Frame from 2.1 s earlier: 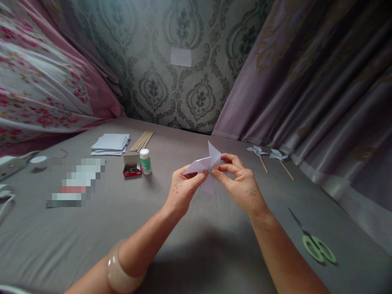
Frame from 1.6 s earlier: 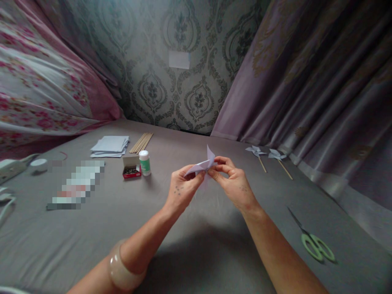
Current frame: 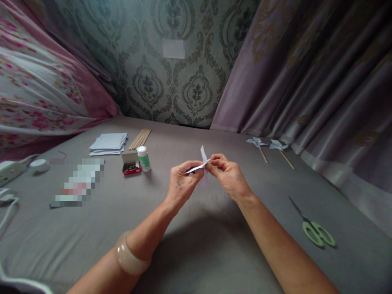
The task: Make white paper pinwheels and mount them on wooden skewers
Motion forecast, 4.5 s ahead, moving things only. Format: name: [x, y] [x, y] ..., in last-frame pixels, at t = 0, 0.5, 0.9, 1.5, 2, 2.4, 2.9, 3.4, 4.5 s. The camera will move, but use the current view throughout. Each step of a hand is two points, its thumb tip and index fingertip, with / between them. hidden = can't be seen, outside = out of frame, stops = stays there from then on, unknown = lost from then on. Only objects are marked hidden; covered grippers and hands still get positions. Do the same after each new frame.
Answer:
right hand: [205, 164]/[204, 167] [206, 162]/[203, 165] [213, 160]/[211, 160] [211, 162]/[211, 163] [209, 165]/[208, 163] [209, 166]/[206, 164] [209, 165]/[206, 163] [209, 167]/[207, 162] [207, 169]/[206, 171]

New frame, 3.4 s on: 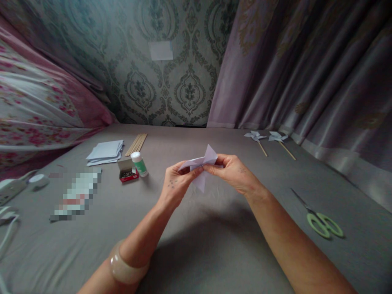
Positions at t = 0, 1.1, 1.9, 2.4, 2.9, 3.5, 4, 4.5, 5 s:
white paper pinwheel: [203, 164] [201, 167] [199, 170] [199, 169] [197, 170] [205, 188] [209, 197] [209, 193] [209, 193]
left hand: [205, 170]/[202, 163] [205, 172]/[200, 170] [203, 175]/[198, 176] [202, 173]/[200, 170] [197, 170]/[197, 168] [178, 162]/[183, 159] [126, 147]/[129, 147] [119, 145]/[116, 147] [125, 149]/[126, 149]
right hand: [202, 167]/[200, 162] [201, 170]/[201, 171] [199, 173]/[198, 174] [199, 170]/[198, 170] [202, 167]/[202, 167] [216, 183]/[207, 184] [225, 195]/[212, 195] [240, 182]/[236, 179] [233, 184]/[232, 182]

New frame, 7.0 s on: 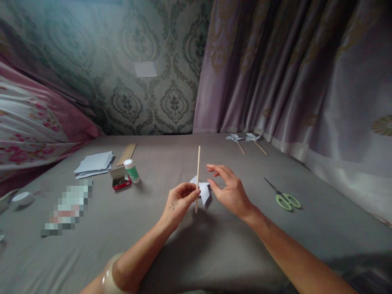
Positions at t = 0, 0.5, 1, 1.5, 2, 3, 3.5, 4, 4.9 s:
white paper pinwheel: [202, 189] [202, 189] [199, 190] [199, 177] [190, 172] [201, 177] [196, 177] stops
wooden skewer: [198, 180] [199, 204] [185, 204] [177, 200] [178, 197] [183, 198] [184, 198] [187, 197] [188, 196]
left hand: [203, 190]/[200, 190] [191, 182]/[192, 180] [179, 174]/[179, 175] [173, 171]/[177, 169] [178, 176]/[180, 168] [191, 187]/[189, 178] [190, 186]/[191, 177] [193, 188]/[194, 188] [193, 188]/[193, 191]
right hand: [210, 178]/[208, 167] [192, 190]/[196, 187] [215, 190]/[202, 184] [199, 177]/[196, 178] [192, 169]/[193, 172] [200, 171]/[201, 177] [194, 171]/[197, 174] stops

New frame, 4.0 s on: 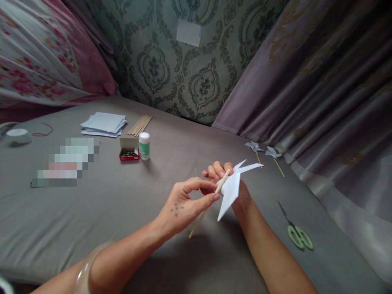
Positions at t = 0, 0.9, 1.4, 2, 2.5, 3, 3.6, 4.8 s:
left hand: [222, 195]/[221, 194] [221, 195]/[217, 197] [221, 197]/[218, 198] [223, 203]/[222, 204] [221, 202]/[219, 206] stops
right hand: [229, 175]/[229, 178] [228, 175]/[230, 177] [229, 174]/[230, 177] [234, 176]/[231, 172] [234, 175]/[230, 169] [231, 173]/[231, 169] [232, 175]/[234, 177] [231, 173]/[232, 176]

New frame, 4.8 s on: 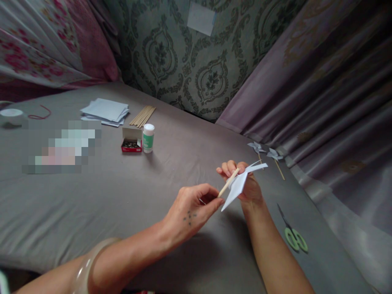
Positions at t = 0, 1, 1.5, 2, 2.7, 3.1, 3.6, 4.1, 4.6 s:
white paper pinwheel: [241, 180] [242, 182] [240, 179] [235, 170] [215, 162] [208, 162] [205, 164] [207, 169] [212, 180]
wooden skewer: [219, 196] [220, 197] [220, 197] [215, 196] [201, 204] [198, 202] [195, 200] [198, 205] [188, 199]
left hand: [224, 201]/[223, 207] [223, 202]/[221, 210] [222, 202]/[220, 211] [221, 199]/[217, 205] [219, 191]/[208, 188] [208, 186]/[204, 187] [203, 184]/[202, 186] [210, 189]/[205, 192] [204, 189]/[196, 195]
right hand: [239, 173]/[239, 176] [244, 176]/[240, 173] [239, 174]/[237, 175] [234, 170]/[230, 168] [212, 161]/[215, 163] [205, 162]/[207, 163] [201, 164]/[204, 166] [203, 168]/[206, 171] [215, 168]/[222, 179]

